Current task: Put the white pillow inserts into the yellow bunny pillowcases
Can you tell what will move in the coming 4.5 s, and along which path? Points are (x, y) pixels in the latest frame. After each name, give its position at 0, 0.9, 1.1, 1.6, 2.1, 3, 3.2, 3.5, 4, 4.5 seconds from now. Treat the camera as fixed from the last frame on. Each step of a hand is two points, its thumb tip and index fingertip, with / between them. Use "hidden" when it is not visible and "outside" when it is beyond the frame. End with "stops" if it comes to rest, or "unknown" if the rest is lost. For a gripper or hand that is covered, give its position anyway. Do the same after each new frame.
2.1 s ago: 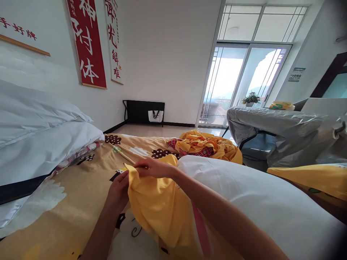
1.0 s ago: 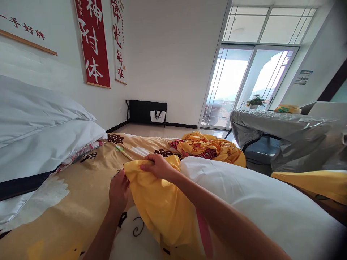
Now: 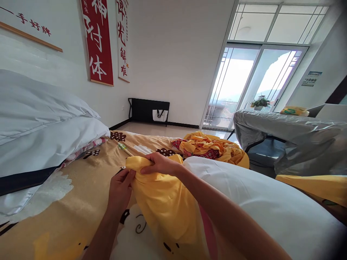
yellow bunny pillowcase: (169, 208) (167, 206) (169, 209) (168, 210) (169, 210) (170, 195) (170, 195) (177, 209) (184, 219) (190, 224)
left hand: (137, 170)/(138, 171) (139, 173)/(138, 172) (139, 173)/(138, 171) (139, 173)/(139, 169) (138, 177)/(137, 178) (133, 173)/(138, 169) (130, 170)/(134, 165) (129, 171)/(135, 164) (128, 174)/(133, 166) (121, 178)/(127, 168)
right hand: (140, 175)/(144, 171) (139, 170)/(138, 163) (141, 160)/(140, 160) (144, 169)/(143, 170) (144, 167)/(145, 169) (150, 219)/(151, 210) (172, 228)/(170, 216) (222, 240)/(210, 234) (229, 229)/(231, 235) (225, 211)/(219, 205)

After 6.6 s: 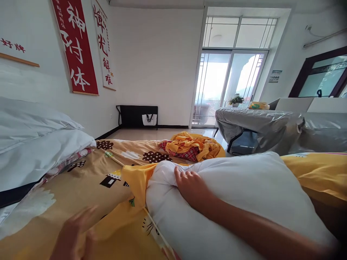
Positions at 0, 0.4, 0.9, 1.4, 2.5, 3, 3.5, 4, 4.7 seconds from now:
yellow bunny pillowcase: (133, 213) (128, 223) (123, 234) (123, 227) (134, 199) (139, 162) (137, 174) (140, 173) (144, 181)
white pillow insert: (236, 206) (244, 206) (241, 209) (243, 212) (239, 225) (230, 179) (215, 183) (223, 185) (243, 190)
right hand: (182, 179)/(175, 169) (183, 197)/(174, 178) (176, 219)/(166, 184) (176, 224)/(170, 214) (206, 193)/(200, 177) (190, 159)/(191, 160) (177, 172)/(178, 166) unknown

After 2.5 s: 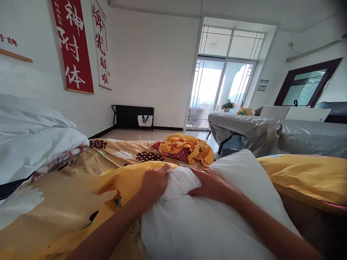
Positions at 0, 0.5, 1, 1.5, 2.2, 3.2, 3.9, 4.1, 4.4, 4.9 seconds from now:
yellow bunny pillowcase: (126, 194) (132, 160) (129, 171) (133, 170) (135, 177) (148, 176) (136, 181) (151, 178) (148, 177) (136, 179)
white pillow insert: (217, 213) (213, 173) (199, 176) (205, 177) (216, 179) (221, 180) stops
left hand: (166, 171)/(170, 169) (180, 143)/(182, 140) (164, 155)/(164, 151) (175, 163)/(178, 159) (179, 195)/(181, 194) (100, 176)/(101, 167) (76, 170)/(75, 169) (104, 198)/(106, 187) (110, 177)/(119, 167) (107, 163)/(108, 156)
right hand: (191, 187)/(187, 173) (179, 157)/(180, 158) (167, 169)/(168, 163) unknown

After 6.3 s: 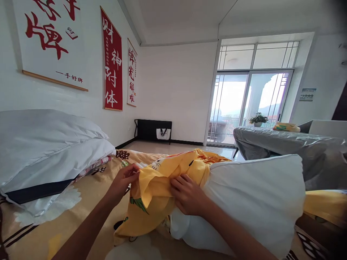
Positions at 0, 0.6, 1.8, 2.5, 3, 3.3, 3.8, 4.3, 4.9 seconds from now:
yellow bunny pillowcase: (162, 195) (159, 196) (159, 196) (158, 198) (158, 199) (159, 200) (160, 200) (159, 204) (158, 202)
left hand: (142, 174)/(139, 174) (134, 165)/(133, 166) (124, 168)/(125, 167) (129, 166)/(132, 163) (113, 160)/(118, 164) (133, 176)/(131, 172) (126, 167)/(127, 169) unknown
right hand: (174, 197)/(173, 194) (158, 167)/(154, 156) (142, 152)/(143, 155) (140, 150)/(154, 159) (140, 163)/(144, 165) (139, 162)/(147, 165) (148, 157)/(153, 162) (139, 171)/(137, 174) (135, 167)/(135, 169)

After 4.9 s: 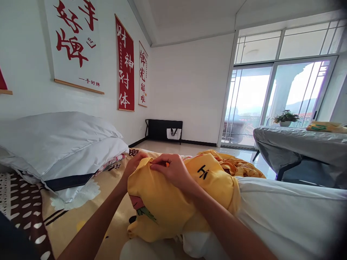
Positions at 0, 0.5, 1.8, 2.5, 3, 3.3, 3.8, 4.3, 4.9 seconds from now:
left hand: (152, 164)/(149, 165) (149, 170)/(148, 170) (141, 164)/(140, 165) (148, 156)/(147, 156) (148, 158)/(148, 160) (149, 162)/(146, 162) (149, 164)/(146, 164) (149, 170)/(152, 162) (143, 165)/(140, 165)
right hand: (150, 166)/(150, 167) (155, 163)/(153, 164) (169, 155)/(171, 163) (153, 155)/(154, 161) (149, 163)/(154, 162) (149, 161)/(152, 161) (150, 160)/(153, 163) (151, 160)/(157, 162) (164, 153)/(163, 153)

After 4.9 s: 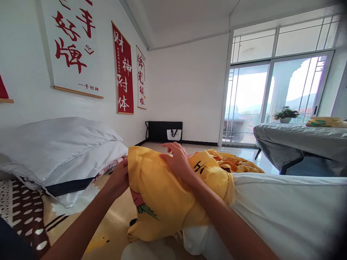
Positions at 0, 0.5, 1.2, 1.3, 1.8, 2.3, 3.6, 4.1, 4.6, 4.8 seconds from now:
yellow bunny pillowcase: (171, 196) (171, 201) (172, 198) (171, 199) (172, 200) (171, 198) (174, 178) (162, 183) (161, 183) (158, 183)
left hand: (141, 167)/(138, 167) (142, 162)/(141, 162) (142, 163)/(142, 162) (142, 164)/(141, 163) (139, 163)/(140, 168) (144, 160)/(143, 156) (140, 143)/(139, 144) (127, 146)/(125, 148) (124, 146)/(122, 147) (123, 147)/(121, 150)
right hand: (162, 155)/(161, 155) (147, 166)/(151, 172) (146, 159)/(146, 162) (146, 158)/(147, 162) (146, 156)/(149, 159) (157, 163)/(157, 153) (211, 135)/(211, 141) (208, 159)/(208, 160) (230, 172)/(233, 169) unknown

